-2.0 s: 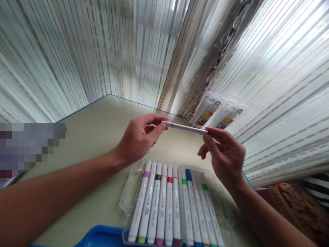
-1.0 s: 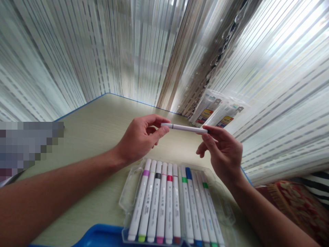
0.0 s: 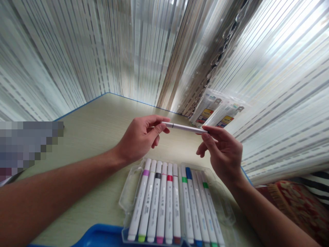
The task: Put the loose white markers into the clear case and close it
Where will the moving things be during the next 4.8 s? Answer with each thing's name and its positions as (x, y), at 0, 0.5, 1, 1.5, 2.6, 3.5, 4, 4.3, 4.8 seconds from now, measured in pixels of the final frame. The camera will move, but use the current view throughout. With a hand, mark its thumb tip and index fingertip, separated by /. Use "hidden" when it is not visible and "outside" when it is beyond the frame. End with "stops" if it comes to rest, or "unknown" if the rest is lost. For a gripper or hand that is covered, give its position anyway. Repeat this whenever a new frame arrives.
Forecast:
white marker with black end: (185, 128) (186, 128) (186, 128) (186, 128) (182, 130) (184, 140) (193, 150) (195, 152) (192, 149)
left hand: (169, 126)/(172, 122) (169, 123)/(171, 124) (170, 122)/(169, 131) (169, 127)/(170, 123) (169, 123)/(168, 125) (188, 152)/(188, 139) (191, 163)/(196, 146) (190, 166)/(198, 149) (190, 162)/(197, 146)
right hand: (203, 135)/(203, 129) (202, 135)/(203, 128) (203, 135)/(204, 127) (204, 135)/(202, 129) (195, 140)/(195, 133) (187, 147)/(185, 143) (190, 148)/(184, 143) stops

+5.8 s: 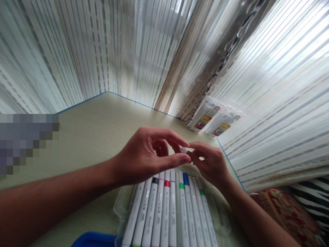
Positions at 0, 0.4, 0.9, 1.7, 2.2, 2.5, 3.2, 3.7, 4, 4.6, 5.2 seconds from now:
white marker with black end: (184, 150) (179, 140) (178, 139) (166, 138) (163, 141) (162, 140) (178, 141) (178, 142) (180, 141) (178, 139) (165, 140)
left hand: (189, 160)/(189, 150) (176, 134)/(176, 135) (172, 136)/(170, 136) (159, 131)/(159, 131) (160, 132)/(160, 132) (159, 132)/(160, 133) (165, 135)/(162, 138) (166, 134)/(165, 139) (167, 136)/(167, 138) (165, 135)/(167, 134) (160, 131)/(166, 126)
right hand: (186, 154)/(183, 148) (186, 153)/(185, 149) (190, 150)/(190, 144) (202, 150)/(195, 139) (200, 149)/(192, 142) (199, 149)/(191, 142) (192, 154)/(193, 139) (194, 148)/(191, 146) (198, 142)/(193, 143) (195, 145)/(194, 144) (201, 150)/(204, 135)

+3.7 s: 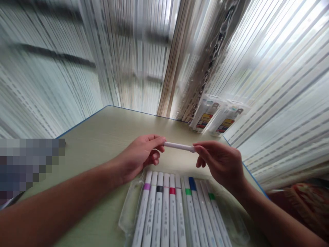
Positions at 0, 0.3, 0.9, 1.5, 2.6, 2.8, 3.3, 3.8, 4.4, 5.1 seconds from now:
white marker with black end: (178, 146) (181, 145) (178, 143) (162, 146) (168, 150) (172, 151) (172, 145) (177, 148) (247, 208) (226, 211)
left hand: (165, 140)/(165, 144) (166, 142)/(167, 143) (165, 141)/(167, 139) (158, 137)/(164, 132) (157, 138)/(159, 133) (159, 139)/(159, 134) (167, 140)/(163, 135) (174, 145)/(170, 138) (189, 157)/(189, 156) (220, 203)/(224, 200)
right hand: (196, 150)/(193, 149) (199, 144)/(194, 145) (197, 147)/(195, 146) (202, 152)/(203, 135) (202, 150)/(195, 145) (202, 157)/(193, 152) (191, 162)/(184, 159) (203, 169)/(193, 164) outside outside

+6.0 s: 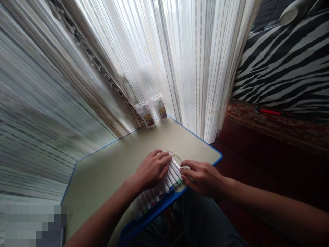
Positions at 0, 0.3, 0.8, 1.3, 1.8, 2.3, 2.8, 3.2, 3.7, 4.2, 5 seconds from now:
left hand: (170, 165)/(174, 159) (169, 164)/(173, 157) (167, 163)/(172, 158) (143, 146)/(148, 140) (126, 174)/(132, 174) (129, 174)/(134, 176) stops
right hand: (183, 176)/(181, 177) (187, 177)/(176, 166) (185, 181)/(179, 174) (175, 172)/(167, 163) (138, 167)/(133, 173) (137, 173)/(129, 182) (139, 171)/(136, 178) (140, 169)/(139, 175) (143, 166)/(143, 173) (145, 164)/(145, 171) (147, 162)/(148, 169)

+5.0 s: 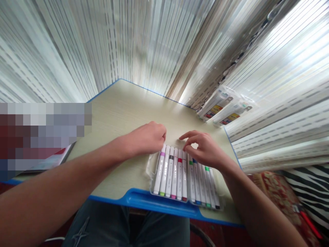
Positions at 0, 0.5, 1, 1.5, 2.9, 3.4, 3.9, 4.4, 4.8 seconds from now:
left hand: (161, 139)/(163, 145) (160, 139)/(162, 145) (163, 138)/(159, 143) (162, 139)/(158, 142) (162, 138)/(156, 143) (161, 138)/(155, 143) stops
right hand: (188, 148)/(183, 154) (192, 144)/(187, 149) (194, 149)/(189, 152) (194, 151)/(188, 153) (199, 148)/(197, 158) (198, 148)/(198, 158) (205, 163)/(200, 151) (204, 163)/(201, 153) (204, 160)/(203, 152)

